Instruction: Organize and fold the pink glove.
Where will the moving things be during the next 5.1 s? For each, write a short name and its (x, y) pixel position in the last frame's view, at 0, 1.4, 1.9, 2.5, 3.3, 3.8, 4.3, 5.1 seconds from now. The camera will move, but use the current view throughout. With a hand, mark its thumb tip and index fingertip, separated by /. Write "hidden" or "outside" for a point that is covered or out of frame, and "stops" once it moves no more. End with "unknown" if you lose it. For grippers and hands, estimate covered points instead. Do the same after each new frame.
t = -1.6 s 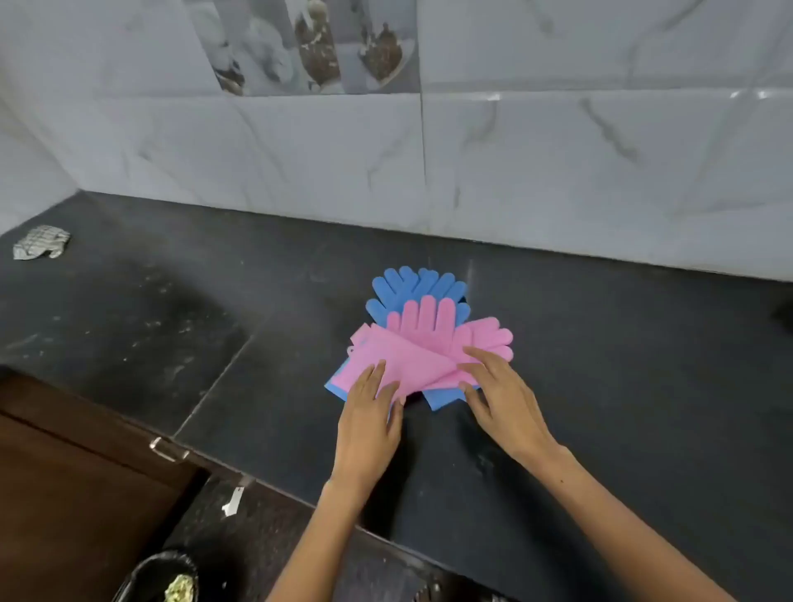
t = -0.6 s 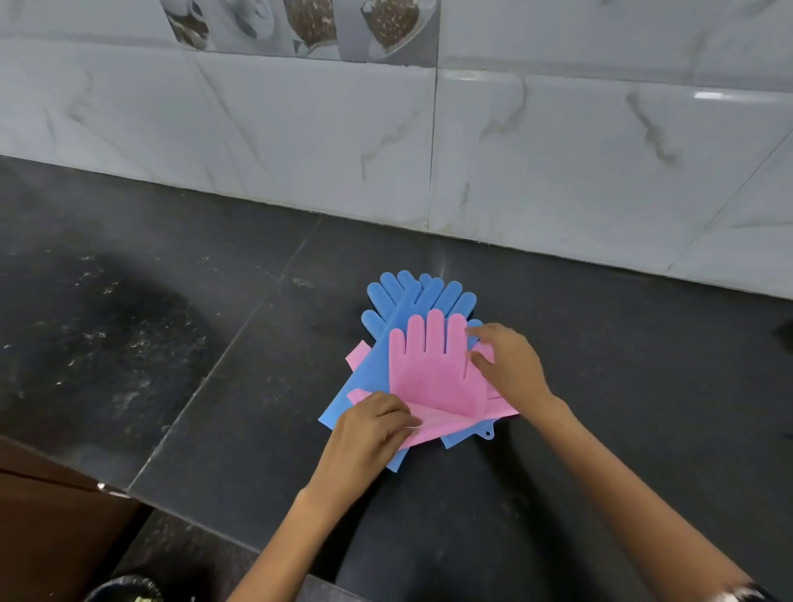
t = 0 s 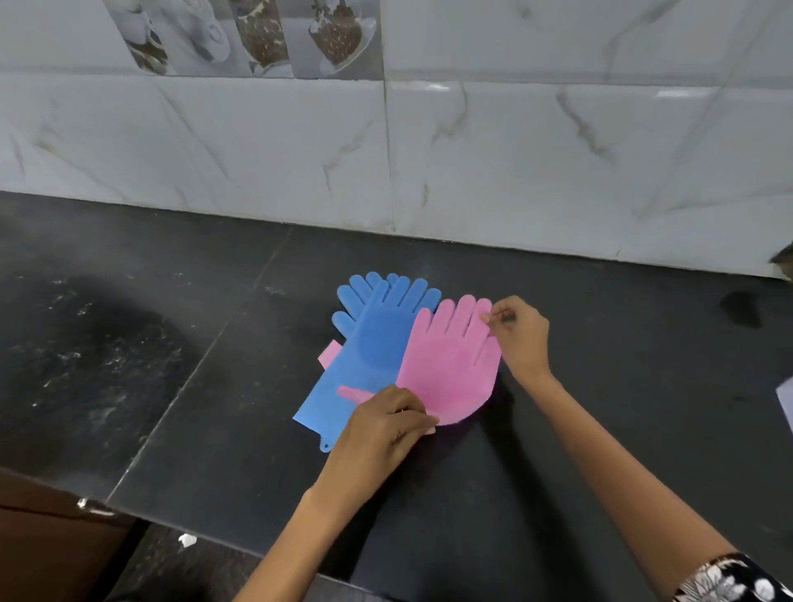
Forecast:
pink silicone glove: (440, 385) (611, 448) (584, 448) (599, 448) (591, 431) stops
pink silicone glove: (331, 355) (331, 355) (331, 355) (331, 355) (440, 373) (406, 357) (451, 390) (427, 381)
left hand: (429, 425)/(435, 425) (540, 407)/(551, 396) (522, 405)/(524, 395) (536, 407)/(535, 401) (418, 403)/(412, 389) (396, 407)/(389, 399) (431, 392)/(432, 378) (433, 349)/(430, 335)
right hand: (486, 317)/(491, 319) (650, 422)/(640, 428) (618, 421)/(614, 424) (628, 416)/(631, 419) (461, 391)/(446, 366) (458, 350)/(450, 340) (504, 386)/(515, 376) (471, 321)/(491, 303)

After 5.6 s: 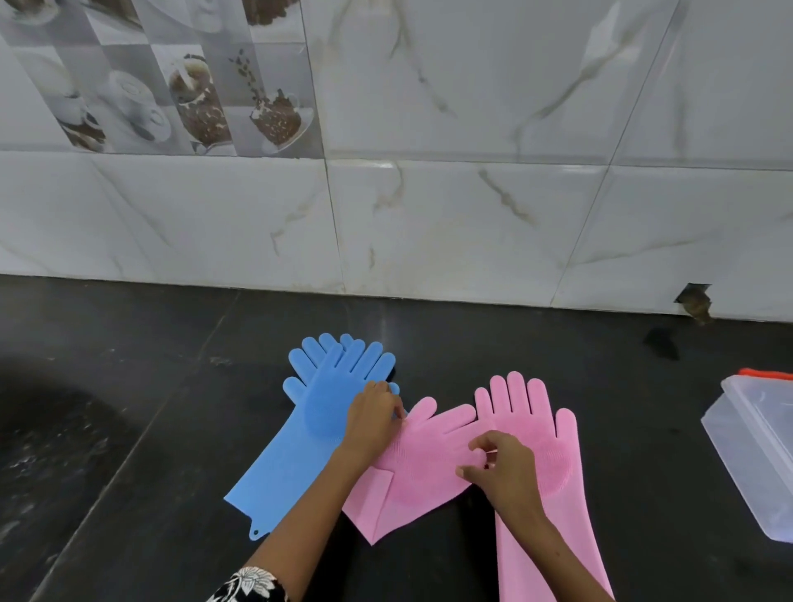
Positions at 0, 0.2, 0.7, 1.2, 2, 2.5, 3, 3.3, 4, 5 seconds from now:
pink silicone glove: (418, 469) (411, 446) (412, 383) (714, 486) (660, 506) (679, 531) (657, 520) (663, 520) (662, 521) (678, 527)
left hand: (398, 404)/(402, 406) (392, 394)/(392, 396) (379, 327)/(380, 322) (657, 404)/(643, 393) (656, 567)/(655, 512) (673, 560)/(667, 533) (626, 417)/(619, 407) (606, 423)/(630, 409) (662, 545)/(648, 461) (678, 563)/(654, 480)
right hand: (456, 465)/(468, 450) (473, 439)/(486, 435) (505, 324)/(522, 296) outside (675, 557)/(668, 506) (713, 582)/(691, 541) (650, 515)/(648, 474) (650, 515)/(648, 473) (663, 518)/(668, 471) outside/(752, 599)

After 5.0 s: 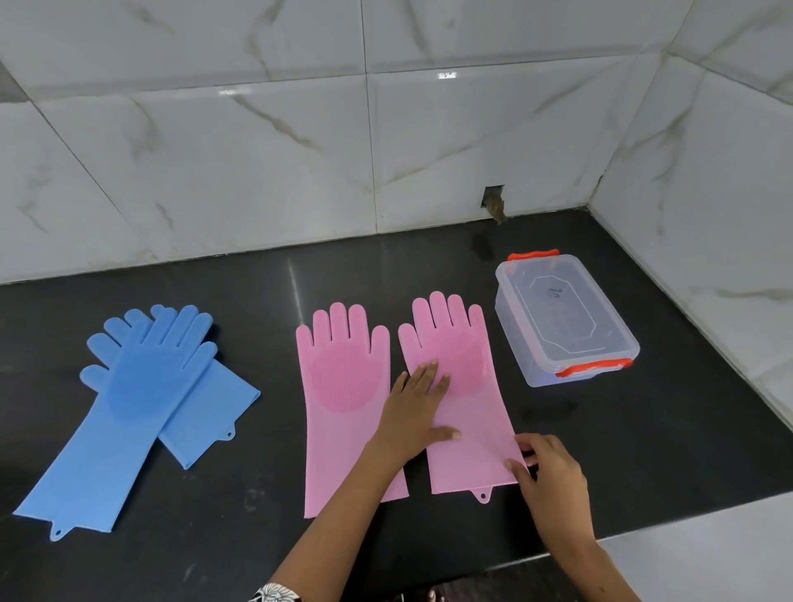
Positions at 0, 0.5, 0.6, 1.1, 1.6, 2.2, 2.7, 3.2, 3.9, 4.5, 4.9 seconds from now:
pink silicone glove: (461, 400) (464, 403) (468, 405) (459, 397) (350, 409) (348, 417) (346, 418) (348, 421) (350, 418) (344, 419) (339, 417)
left hand: (461, 427)/(447, 367) (480, 343)/(473, 346) (492, 343)/(478, 342) (457, 318)/(456, 323) (305, 371)/(300, 368) (306, 363)/(300, 361) (292, 375)/(288, 375) (306, 358)/(291, 351) (309, 358)/(299, 343) (306, 399)/(297, 391) (315, 478)/(306, 476)
right hand: (507, 458)/(511, 437) (506, 452)/(511, 440) (506, 453)/(510, 443) (489, 434)/(488, 422) (317, 481)/(313, 466) (380, 346)/(384, 359) (364, 348)/(369, 352) (373, 345)/(383, 345) (357, 309)/(359, 309) (392, 365)/(396, 367) (380, 460)/(389, 456)

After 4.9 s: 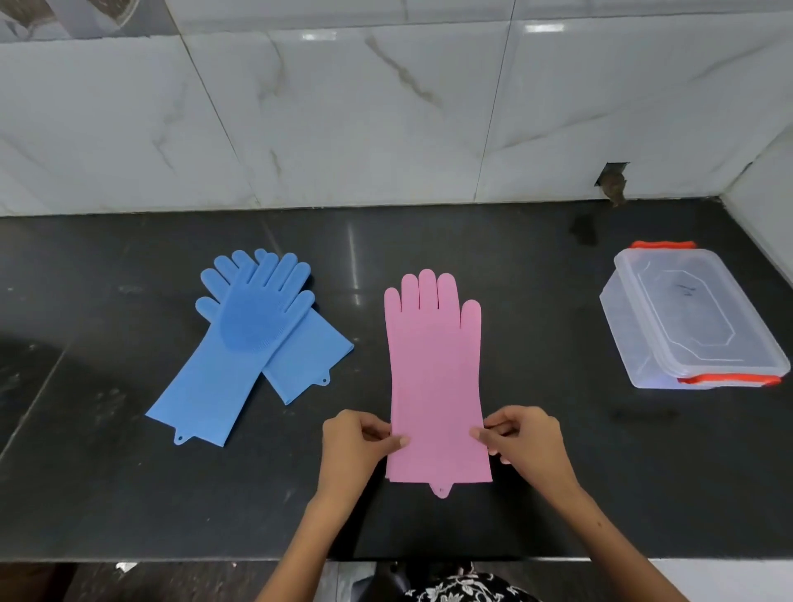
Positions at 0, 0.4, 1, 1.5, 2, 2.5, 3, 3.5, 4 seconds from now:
pink silicone glove: (425, 394) (433, 393) (435, 389) (435, 389) (436, 389) (436, 391) (437, 392) (431, 342) (430, 338)
pink silicone glove: (435, 382) (433, 385) (433, 386) (435, 387) (436, 388) (436, 389) (437, 390) (431, 340) (430, 336)
left hand: (409, 436)/(400, 432) (392, 428)/(389, 435) (397, 453)/(392, 448) (400, 454)/(393, 451) (379, 421)/(407, 403) (458, 311)/(439, 308) (415, 370)/(419, 371) (386, 340)/(384, 345) (384, 335)/(384, 340)
right hand: (472, 432)/(481, 430) (468, 431)/(475, 428) (474, 447)/(483, 443) (480, 447)/(486, 440) (498, 416)/(470, 401) (481, 411)/(464, 406) (485, 409)/(469, 407) (470, 341)/(465, 352) (464, 335)/(480, 343)

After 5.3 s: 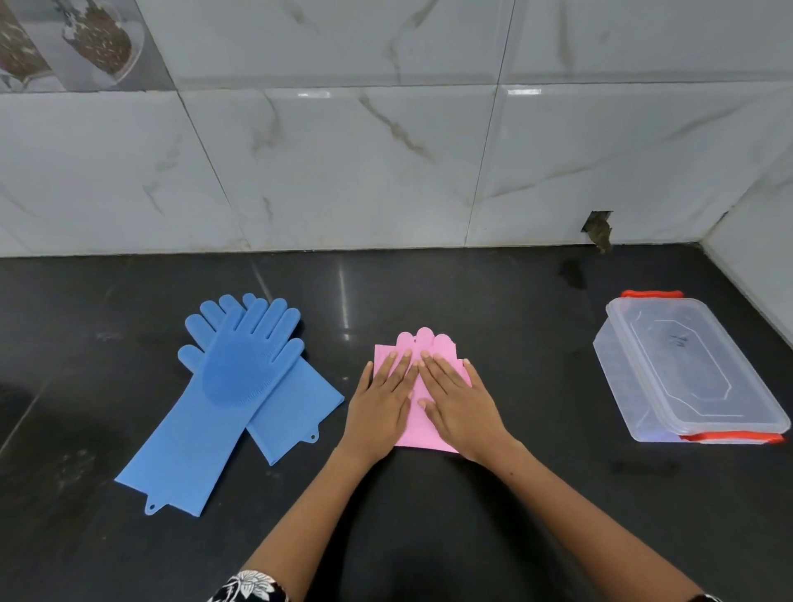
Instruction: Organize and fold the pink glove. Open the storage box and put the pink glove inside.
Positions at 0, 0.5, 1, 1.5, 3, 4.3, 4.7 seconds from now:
clear storage box with red latches: (677, 381) (677, 381) (677, 381) (677, 381) (608, 428) (602, 429) (597, 427)
clear plastic box lid: (694, 365) (694, 365) (694, 365) (694, 365) (631, 416) (622, 420) (616, 419)
left hand: (409, 389)/(413, 353) (423, 402)/(414, 355) (419, 396)/(419, 356) (490, 374)/(501, 355) (651, 472)/(649, 434) (513, 409)/(531, 411) (513, 409)/(526, 411)
right hand: (423, 396)/(423, 359) (427, 416)/(439, 358) (432, 406)/(440, 355) (533, 361)/(533, 348) (709, 417)/(705, 429) (651, 446)/(655, 371) (608, 478)/(578, 368)

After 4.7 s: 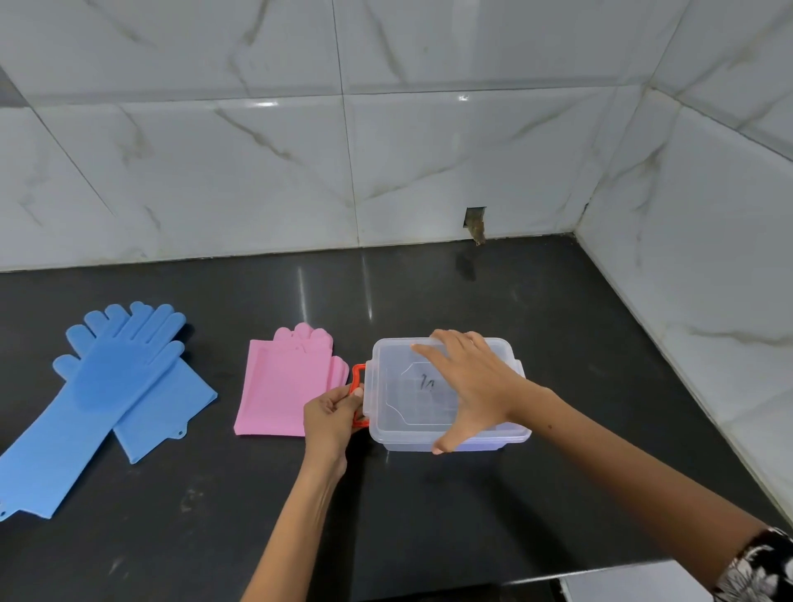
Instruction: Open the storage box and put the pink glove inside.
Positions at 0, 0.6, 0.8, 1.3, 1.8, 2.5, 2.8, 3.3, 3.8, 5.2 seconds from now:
clear storage box with red latches: (442, 401) (444, 403) (446, 404) (449, 405) (447, 402) (447, 393) (447, 393) (447, 393) (443, 389) (464, 386)
clear plastic box lid: (445, 390) (447, 392) (450, 393) (453, 392) (462, 375) (447, 284) (427, 278) (423, 307) stops
left hand: (360, 389)/(370, 390) (360, 394)/(370, 393) (360, 396)/(371, 395) (363, 397)/(373, 397) (360, 385)/(352, 373) (383, 275)/(377, 263) (383, 297)/(376, 293) (375, 314)/(360, 305) (385, 385)/(372, 358) (288, 348)/(299, 328)
right hand: (428, 442)/(414, 347) (431, 440)/(418, 369) (432, 439)/(419, 372) (436, 436)/(421, 375) (451, 424)/(432, 357) (550, 243)/(503, 269) (483, 284)/(478, 288) (492, 309)/(485, 323) (504, 391)/(507, 362) (308, 447)/(302, 428)

